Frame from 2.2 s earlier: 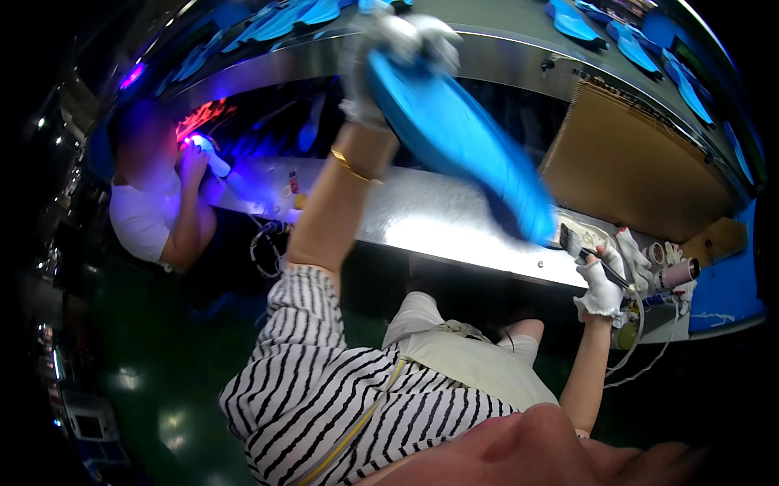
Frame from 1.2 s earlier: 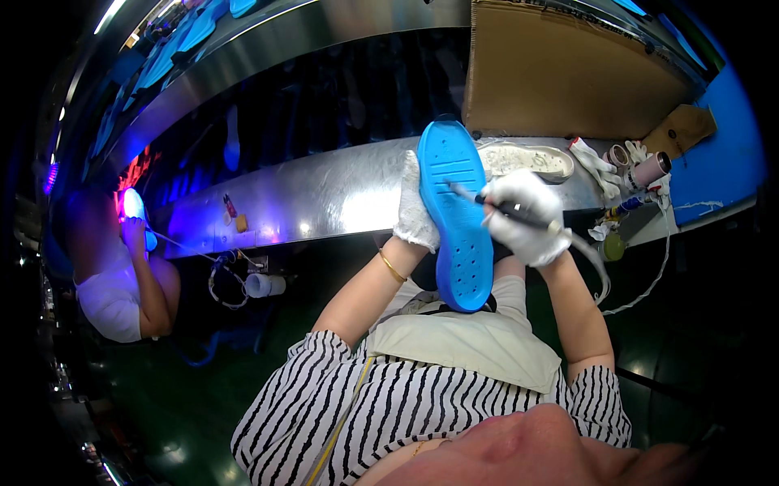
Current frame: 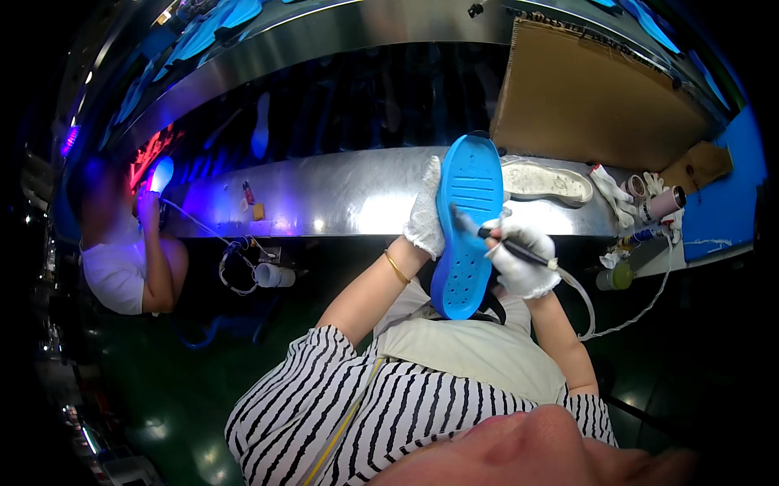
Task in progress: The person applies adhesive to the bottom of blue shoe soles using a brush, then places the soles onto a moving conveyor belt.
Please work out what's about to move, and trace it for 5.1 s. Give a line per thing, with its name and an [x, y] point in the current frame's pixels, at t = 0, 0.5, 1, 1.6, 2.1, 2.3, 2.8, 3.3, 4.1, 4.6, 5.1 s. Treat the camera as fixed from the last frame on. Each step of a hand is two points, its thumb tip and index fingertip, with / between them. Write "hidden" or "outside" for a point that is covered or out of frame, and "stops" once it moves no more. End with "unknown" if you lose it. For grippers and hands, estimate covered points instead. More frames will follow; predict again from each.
blue shoe sole: [466, 226] [475, 203] [448, 150] [445, 129] [502, 141] [507, 152] [488, 169] [468, 127] [489, 216] [474, 194] [470, 183]
black glue brush with hose: [509, 244] [529, 234] [516, 240] [526, 233] [522, 229] [530, 222] [519, 218] [555, 197] [545, 212] [517, 228] [526, 226]
left hand: [428, 160]/[484, 169] [438, 179]/[497, 187] [399, 151]/[479, 130] [384, 147]/[481, 110] [462, 144]/[506, 136] [489, 136]/[513, 144] [504, 131]/[502, 151] [447, 100]/[475, 112] [462, 177]/[503, 185] [443, 160]/[488, 161] [428, 146]/[479, 147]
right hand: [494, 241]/[500, 234] [512, 234]/[514, 230] [499, 234]/[504, 227] [511, 224]/[515, 218] [504, 236]/[505, 229] [510, 230]/[510, 225] [507, 225]/[508, 218] [540, 202]/[543, 193] [524, 207]/[527, 198] [504, 225]/[505, 213] [507, 227]/[509, 219]

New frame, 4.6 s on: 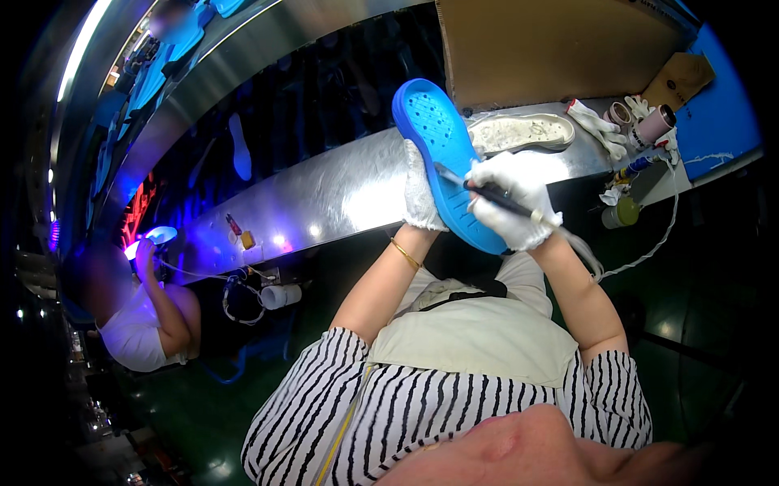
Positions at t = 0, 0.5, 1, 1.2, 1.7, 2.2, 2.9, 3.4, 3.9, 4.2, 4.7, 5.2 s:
blue shoe sole: [448, 168] [440, 159] [444, 120] [435, 105] [427, 107] [432, 102] [488, 149] [483, 167] [442, 114] [434, 125] [446, 132] [456, 148]
black glue brush with hose: [497, 197] [508, 193] [513, 197] [497, 217] [513, 192] [503, 217] [505, 192] [519, 185] [501, 200] [505, 182] [484, 186] [509, 138]
left hand: [404, 142]/[455, 129] [384, 133]/[441, 117] [397, 138]/[454, 115] [379, 137]/[444, 102] [369, 128]/[436, 91] [371, 108]/[440, 84] [456, 110]/[487, 131] [470, 134]/[486, 146] [398, 116]/[459, 110] [386, 134]/[437, 117] [427, 148]/[454, 135] [415, 152]/[464, 137]
right hand: [483, 197]/[481, 184] [486, 198]/[486, 189] [492, 203]/[492, 193] [481, 216]/[478, 206] [491, 199]/[490, 193] [486, 226]/[485, 214] [490, 213]/[483, 203] [509, 206]/[503, 195] [482, 206]/[480, 197] [486, 182]/[486, 174] [461, 188]/[463, 177] [492, 138]/[494, 130]

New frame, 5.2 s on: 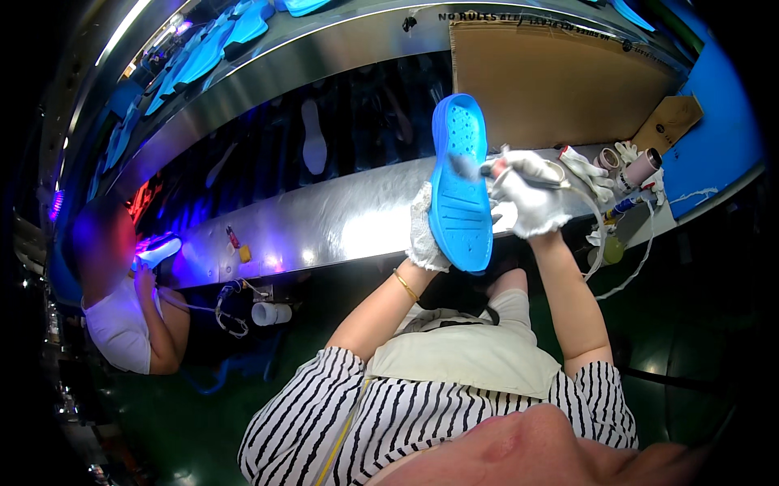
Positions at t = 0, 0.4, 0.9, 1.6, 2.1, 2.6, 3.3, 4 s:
blue shoe sole: [461, 185] [446, 181] [466, 135] outside outside stops
black glue brush with hose: [511, 174] [500, 217] [572, 197] [579, 191] [571, 188] [559, 190] [559, 194] [570, 198]
black shoe upper with grey insole: hidden hidden hidden hidden hidden hidden [396, 123] [416, 123]
left hand: [428, 182]/[471, 173] [410, 171]/[454, 169] [409, 121]/[463, 118] outside [277, 28]/[272, 3] [261, 38]/[256, 31] [402, 141]/[390, 135] [395, 118]/[412, 113]
right hand: [497, 173]/[498, 166] [489, 211]/[487, 201] [550, 202]/[559, 190] [566, 196]/[580, 182] [557, 194]/[567, 179] [548, 196]/[555, 181] [547, 198]/[555, 183] [558, 202]/[567, 192]

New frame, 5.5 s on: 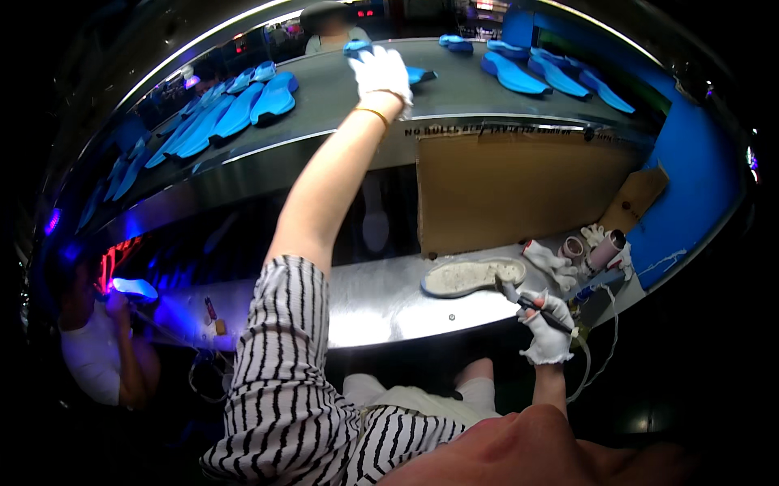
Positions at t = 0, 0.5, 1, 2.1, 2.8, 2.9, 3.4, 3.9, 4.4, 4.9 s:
blue shoe sole: [241, 109] [241, 109] [219, 121] [269, 204] [410, 342] [417, 342] [423, 337] [411, 338] [416, 329] [379, 276]
black glue brush with hose: [539, 310] [512, 304] [510, 301] [510, 305] [477, 292] [475, 286] [448, 328] [457, 336] [463, 357] [455, 347]
left hand: [400, 82]/[385, 54] [256, 124]/[245, 100] [237, 120]/[234, 113] [147, 144]/[182, 171] [357, 283]/[421, 279] [363, 287]/[424, 280] [372, 290]/[421, 279] [362, 281]/[419, 277] [379, 310]/[432, 312] [329, 283]/[401, 245]
right hand: [526, 309]/[535, 299] [500, 305]/[507, 293] [498, 302]/[506, 289] [493, 304]/[500, 296] [459, 295]/[463, 285] [455, 287]/[459, 278] [436, 323]/[439, 311] [440, 340]/[442, 331] [448, 359]/[449, 350] [436, 347]/[439, 339]

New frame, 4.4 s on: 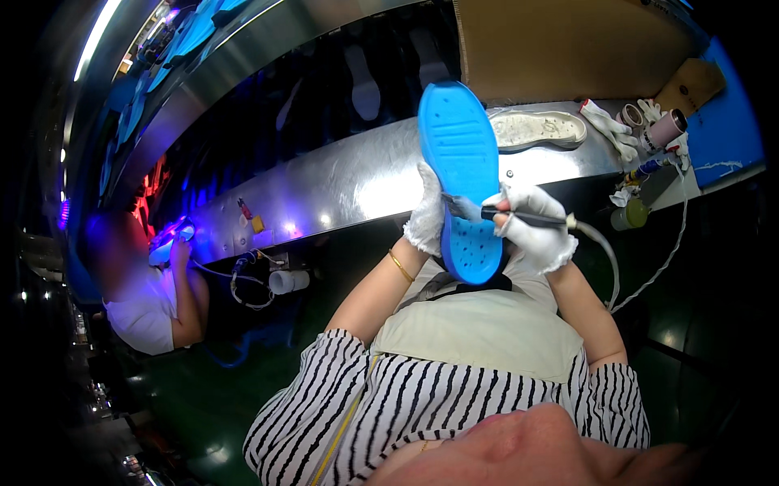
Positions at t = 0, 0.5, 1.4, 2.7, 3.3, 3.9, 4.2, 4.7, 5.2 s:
blue shoe sole: [463, 182] [412, 123] [468, 100] [402, 141] [478, 177] [450, 156] [443, 152] [456, 124] [437, 104]
black glue brush with hose: [516, 216] [507, 201] [517, 189] [546, 152] [529, 163] [502, 197] [501, 199] [508, 196] [514, 188]
left hand: [419, 162]/[480, 165] [357, 138]/[435, 89] [416, 109]/[478, 92] [370, 97]/[425, 102] [442, 139]/[487, 139] [403, 124]/[452, 113] [393, 117]/[446, 109] [411, 131]/[472, 119] [386, 127]/[449, 94]
right hand: [500, 217]/[501, 206] [485, 201]/[488, 191] [502, 202]/[502, 192] [522, 156]/[528, 143] [507, 160]/[509, 150] [486, 197]/[484, 184] [483, 203]/[480, 192] [492, 195]/[492, 183] [491, 194]/[490, 183]

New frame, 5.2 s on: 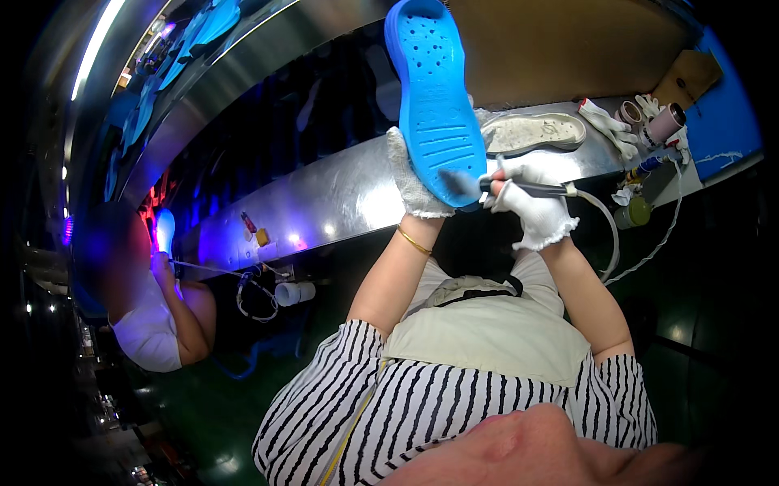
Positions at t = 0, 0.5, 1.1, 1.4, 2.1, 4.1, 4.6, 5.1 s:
blue shoe sole: [436, 107] [437, 101] [457, 100] [480, 116] [494, 155] [456, 134] [393, 13] outside
black glue brush with hose: [516, 188] [501, 205] [509, 189] [501, 192] [529, 170] [547, 136] [617, 149] [592, 146]
left hand: [386, 131]/[447, 97] [378, 122]/[444, 86] [395, 98]/[461, 88] [429, 89]/[476, 102] [472, 113]/[492, 134] [407, 146]/[461, 131] [320, 9]/outside outside
right hand: [493, 195]/[492, 185] [487, 204]/[486, 195] [495, 200]/[496, 187] [486, 207]/[480, 194] [522, 187]/[513, 179] [517, 150]/[514, 132] [588, 152]/[598, 138] [572, 152]/[582, 135]

